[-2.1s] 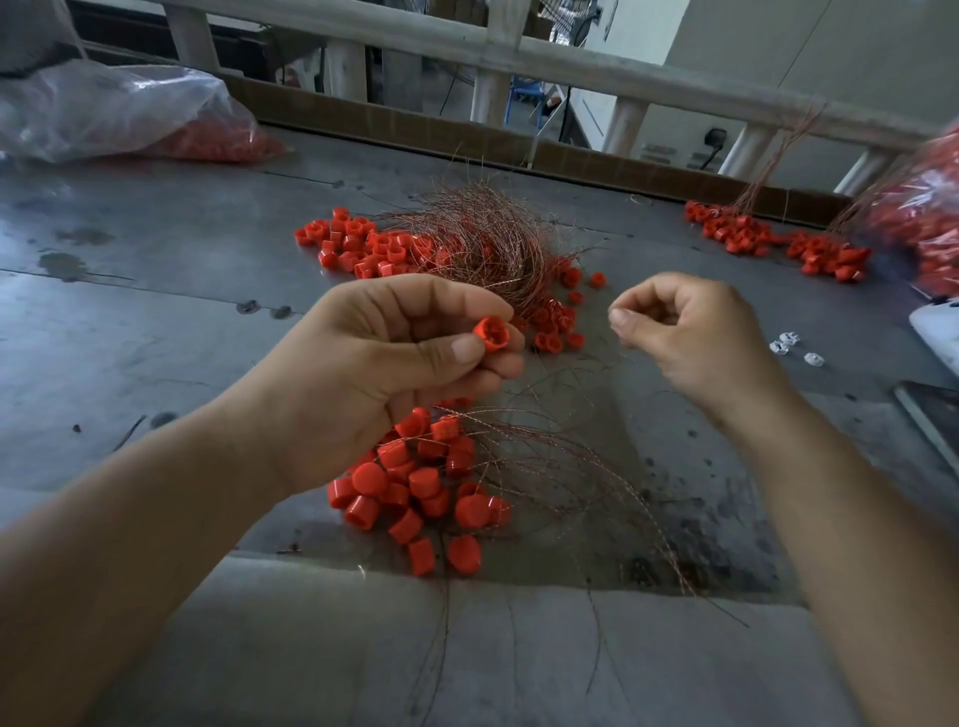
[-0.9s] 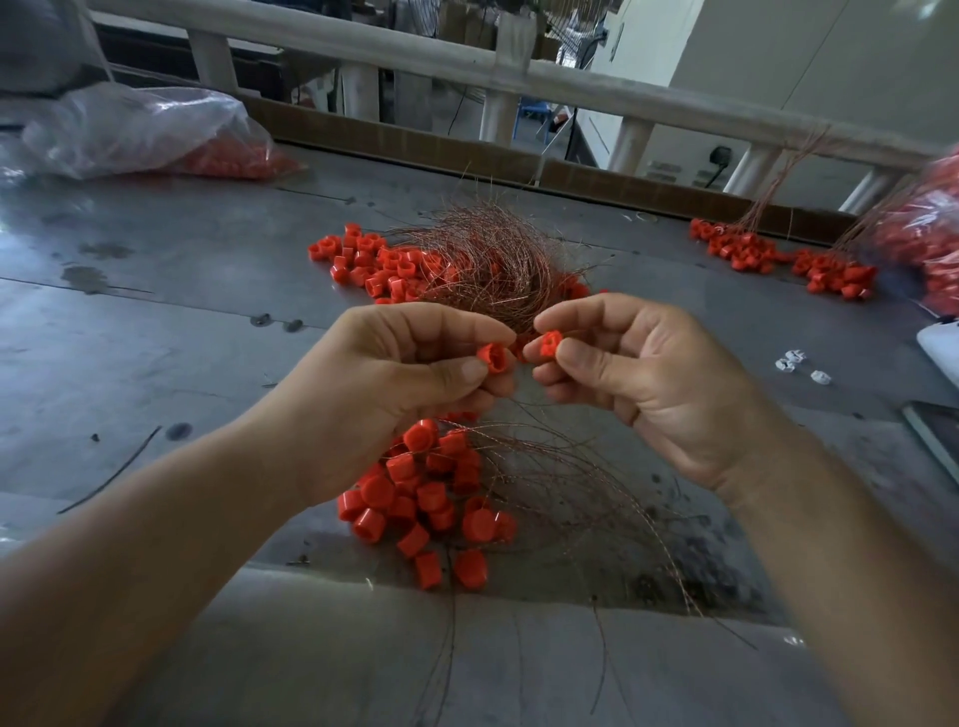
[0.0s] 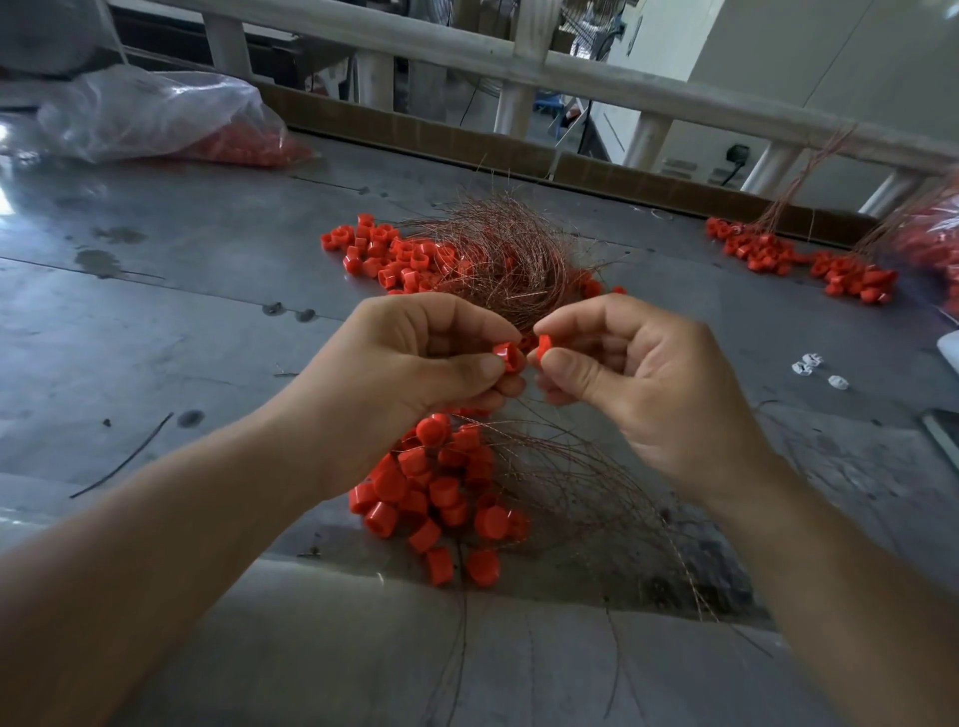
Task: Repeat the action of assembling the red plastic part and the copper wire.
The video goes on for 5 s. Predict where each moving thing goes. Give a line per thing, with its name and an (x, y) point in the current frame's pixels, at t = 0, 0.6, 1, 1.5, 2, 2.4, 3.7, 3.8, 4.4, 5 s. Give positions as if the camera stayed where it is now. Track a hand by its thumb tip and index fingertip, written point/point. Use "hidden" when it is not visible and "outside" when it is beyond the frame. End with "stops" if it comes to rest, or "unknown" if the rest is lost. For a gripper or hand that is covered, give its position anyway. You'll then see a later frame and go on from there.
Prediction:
red plastic cap: (509, 357) (507, 367) (511, 374) (520, 383) (532, 408) (536, 403) hidden hidden hidden (265, 450)
small red plastic insert: (544, 348) (517, 365) (520, 374) (527, 382) (536, 407) hidden hidden hidden hidden hidden
thin copper wire: (539, 420) hidden hidden hidden hidden hidden (521, 360) (525, 360) (514, 409) (333, 412)
left hand: (500, 379)/(523, 347) (506, 391)/(527, 358) (515, 396)/(533, 363) (513, 405)/(549, 371) (523, 422)/(548, 357) (568, 430)/(571, 338) unknown
right hand: (541, 360)/(525, 328) (504, 379)/(508, 330) (501, 385)/(509, 330) (511, 395)/(515, 341) (505, 426)/(492, 382) (506, 415)/(508, 411) (524, 369)/(529, 369) (531, 363)/(537, 387) (555, 402)/(572, 421) (576, 392)/(568, 405)

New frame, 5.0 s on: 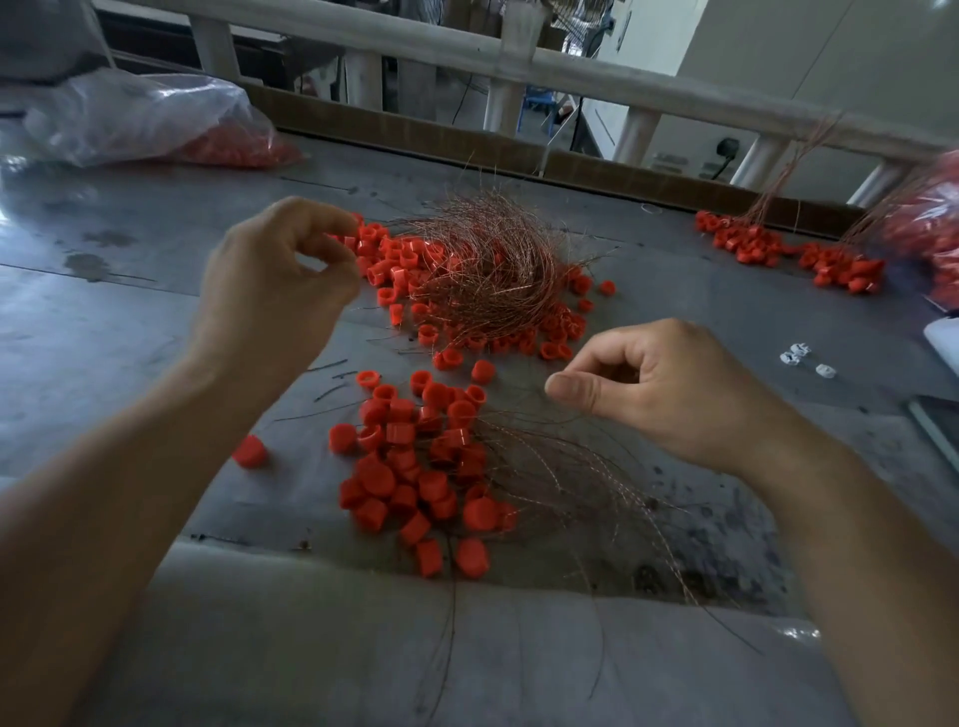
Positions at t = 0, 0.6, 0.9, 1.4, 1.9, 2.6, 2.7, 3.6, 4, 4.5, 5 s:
red plastic cap: hidden (350, 307) (355, 318) (471, 335) (488, 362) (496, 373) (493, 373) (460, 330) (464, 329) (469, 329) (487, 350)
thin copper wire: hidden hidden hidden hidden hidden hidden hidden (508, 325) (513, 329) (518, 327) (508, 352)
left hand: (353, 265)/(374, 220) (334, 308)/(374, 268) (347, 303)/(356, 291) (490, 355)/(508, 316) (500, 378)/(528, 346) (513, 391)/(535, 363) (513, 394)/(533, 362) (490, 344)/(501, 311) (488, 355)/(509, 336) (490, 358)/(504, 294) (492, 383)/(511, 335)
right hand: (549, 384)/(547, 399) (544, 355)/(562, 380) (549, 348)/(571, 375) (548, 342)/(537, 313) (511, 359)/(508, 293) (492, 377)/(483, 300) (496, 368)/(489, 296) (542, 321)/(521, 308) (534, 333)/(522, 314) (536, 328)/(535, 320) (501, 358)/(508, 355)

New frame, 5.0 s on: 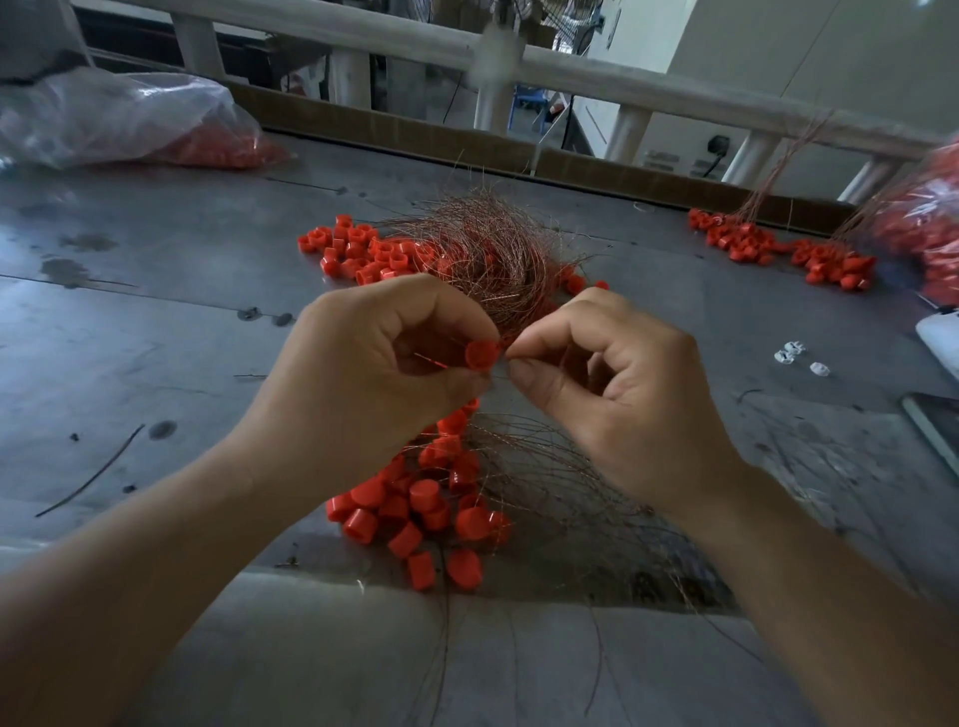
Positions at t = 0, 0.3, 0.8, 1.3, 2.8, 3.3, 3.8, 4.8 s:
red plastic cap: (481, 354) (484, 353) (508, 347) (501, 339) (505, 349) (516, 357) (510, 360) (512, 384)
thin copper wire: (502, 357) (505, 360) (528, 352) (526, 349) (534, 364) (539, 377) (565, 385) (558, 427)
left hand: (486, 388)/(505, 339) (516, 390)/(512, 333) (512, 397)/(537, 319) (493, 379)/(521, 328) (501, 380)/(517, 340) (515, 391)/(534, 346) (500, 401)/(531, 361) (496, 413)/(540, 378)
right hand: (496, 362)/(503, 360) (494, 363)/(509, 370) (521, 352)/(527, 355) (523, 359)/(518, 354) (526, 369)/(532, 369) (506, 397)/(543, 360) (602, 332)/(625, 351) (618, 315)/(618, 302)

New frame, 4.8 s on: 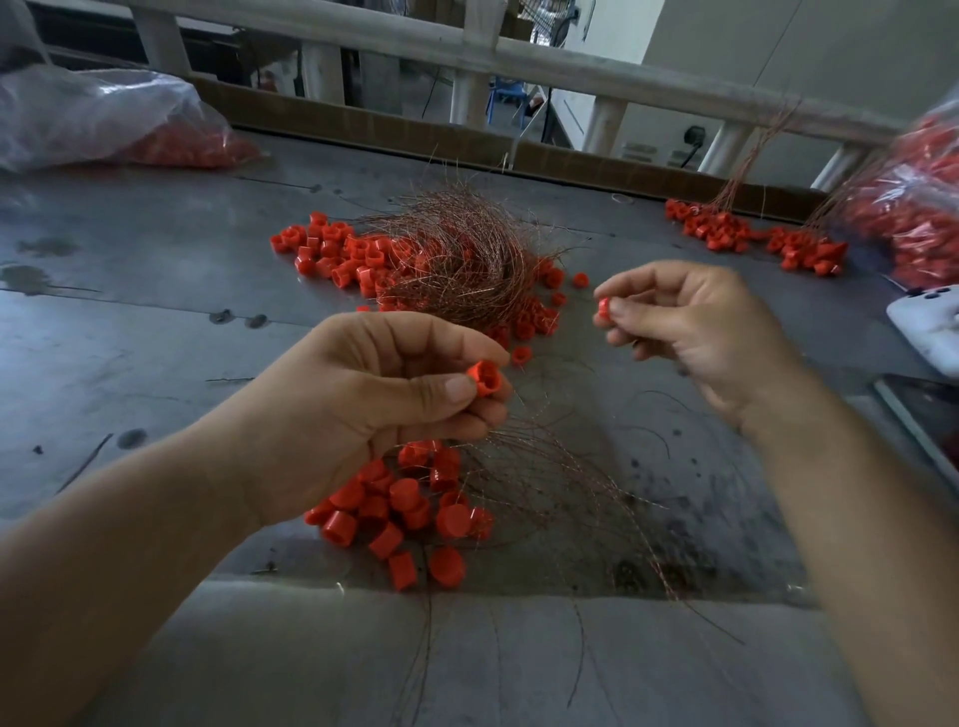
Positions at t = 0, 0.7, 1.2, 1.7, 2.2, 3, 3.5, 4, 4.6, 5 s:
red plastic cap: (484, 378) (472, 365) (472, 365) (462, 352) (466, 359) (476, 372) (486, 395) (487, 398) (424, 437) (386, 461)
thin copper wire: (532, 420) (519, 416) (519, 417) hidden hidden hidden hidden hidden hidden (474, 337)
small red plastic insert: (604, 309) (534, 331) (532, 328) (481, 348) (478, 357) (483, 372) (492, 394) hidden hidden hidden
left hand: (469, 408)/(512, 371) (465, 394)/(500, 360) (481, 394)/(504, 362) (461, 383)/(494, 348) (465, 385)/(498, 345) (471, 401)/(507, 347) (476, 415)/(511, 349) (508, 426)/(519, 304) (483, 391)/(508, 305) (426, 343)/(438, 292)
right hand: (594, 307)/(593, 294) (537, 338)/(518, 332) (536, 340)/(504, 328) (481, 372)/(466, 331) (465, 376)/(461, 338) (466, 385)/(467, 348) (458, 423)/(445, 378) (455, 418)/(469, 412) (440, 414)/(452, 370) (503, 344)/(496, 339)

